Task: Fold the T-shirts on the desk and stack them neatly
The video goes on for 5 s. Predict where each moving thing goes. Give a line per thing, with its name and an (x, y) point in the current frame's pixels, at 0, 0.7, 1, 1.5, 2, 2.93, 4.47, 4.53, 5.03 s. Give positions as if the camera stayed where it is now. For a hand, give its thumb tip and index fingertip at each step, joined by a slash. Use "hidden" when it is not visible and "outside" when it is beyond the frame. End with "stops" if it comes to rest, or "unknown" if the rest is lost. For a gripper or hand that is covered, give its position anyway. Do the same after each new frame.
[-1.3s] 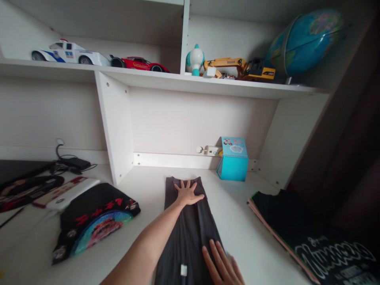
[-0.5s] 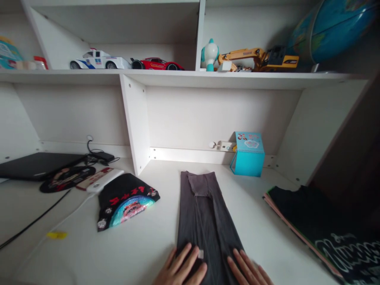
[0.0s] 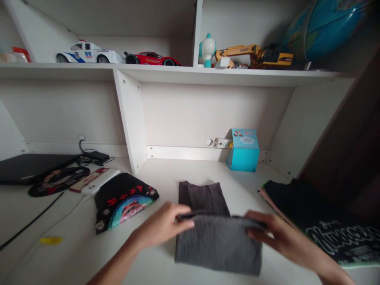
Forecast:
dark gray printed T-shirt: (213, 230) (206, 210) (208, 196) (211, 219) (217, 208) (218, 219) hidden (322, 218) (322, 218)
black T-shirt with colorful round print: (125, 202) (125, 202) (125, 202) (125, 202) (125, 202) (125, 202) (127, 197) (127, 197) (142, 204)
left hand: (190, 210)/(187, 213) (184, 186)/(185, 182) (187, 173)/(188, 168) (195, 224)/(202, 207) (209, 212)/(207, 211) (194, 209)/(196, 199) (135, 178)/(134, 179) (129, 179)/(126, 179) (154, 178)/(155, 183)
right hand: (240, 217)/(239, 217) (215, 185)/(217, 183) (224, 171)/(226, 170) (234, 217)/(226, 209) (234, 232)/(224, 229) (236, 214)/(233, 209) unknown

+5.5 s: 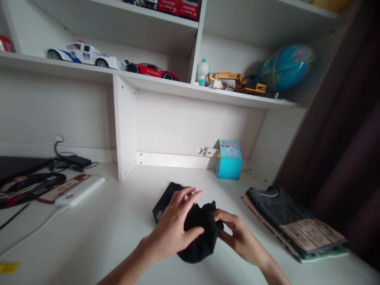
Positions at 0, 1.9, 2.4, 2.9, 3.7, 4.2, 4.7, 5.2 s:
black T-shirt with colorful round print: (193, 223) (204, 252) (210, 148) (200, 230) (194, 216) (195, 212) (190, 214) (187, 214)
left hand: (199, 232)/(203, 199) (142, 248)/(145, 233) (160, 129)/(161, 125) (175, 236)/(180, 228) (170, 190)/(167, 183) (169, 189)/(166, 182) (156, 182)/(153, 178) (163, 185)/(163, 179)

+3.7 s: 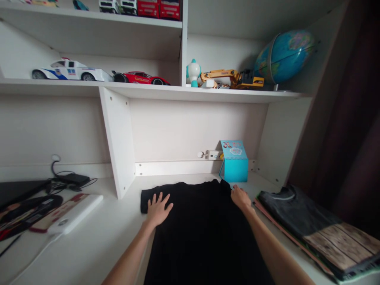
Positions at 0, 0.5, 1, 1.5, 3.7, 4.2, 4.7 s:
black T-shirt with colorful round print: (202, 231) (203, 226) (197, 229) (194, 230) (213, 237) (212, 231) (202, 232)
left hand: (173, 203)/(170, 194) (172, 202)/(168, 193) (157, 195)/(155, 190) (165, 198)/(165, 190) (173, 169)/(172, 169) (184, 182)/(183, 177) (182, 199)/(181, 191)
right hand: (229, 192)/(232, 189) (229, 188)/(231, 184) (189, 205)/(194, 194) (178, 201)/(183, 189) unknown

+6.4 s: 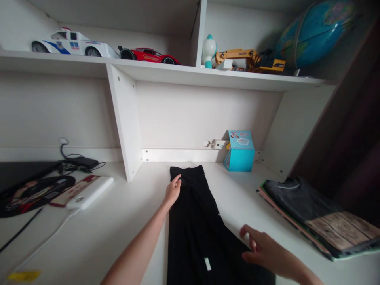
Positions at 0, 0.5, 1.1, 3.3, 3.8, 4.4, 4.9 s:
black T-shirt with colorful round print: (199, 226) (198, 220) (194, 203) (199, 218) (202, 230) (216, 237) (200, 208)
left hand: (180, 180)/(181, 175) (180, 181)/(181, 176) (178, 187)/(179, 176) (200, 186)/(190, 175) outside (192, 202)/(194, 198) (183, 180)/(183, 176)

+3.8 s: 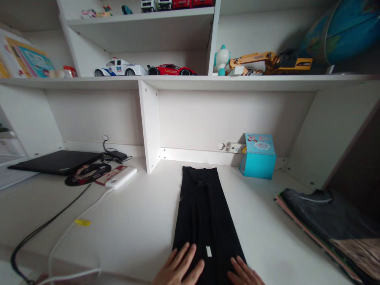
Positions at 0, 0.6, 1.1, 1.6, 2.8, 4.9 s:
black T-shirt with colorful round print: (205, 219) (213, 222) (208, 205) (218, 186) (224, 222) (337, 215)
left hand: (188, 280)/(206, 265) (196, 192)/(200, 190) (194, 177)/(195, 173) (197, 163)/(199, 161) (203, 214)/(201, 205) (169, 242)/(173, 227)

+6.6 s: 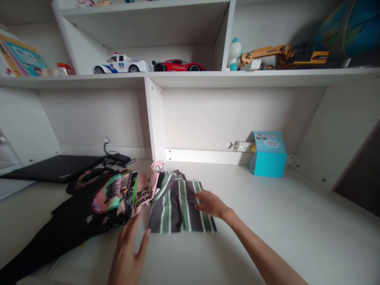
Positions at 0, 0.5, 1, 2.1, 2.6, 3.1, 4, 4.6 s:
black T-shirt with colorful round print: (83, 210) (81, 218) (136, 179) (115, 197) (125, 196) stops
black T-shirt with pale script lettering: (126, 196) (127, 202) (114, 211) (112, 221) stops
green and gray striped shirt: (180, 206) (180, 205) (182, 205) (159, 161) (166, 176) stops
white shirt with black stripes: hidden hidden hidden (169, 201) (168, 205) (163, 202) (273, 178) (230, 192)
left hand: (145, 230)/(140, 215) (118, 191)/(114, 188) (152, 183)/(145, 176) (143, 175)/(145, 172) unknown
right hand: (197, 205)/(195, 201) (197, 209)/(196, 204) (198, 209)/(196, 202) (145, 161)/(140, 159) (182, 185)/(176, 182) (179, 181)/(181, 181) (264, 100)/(257, 103) (287, 201)/(290, 201)

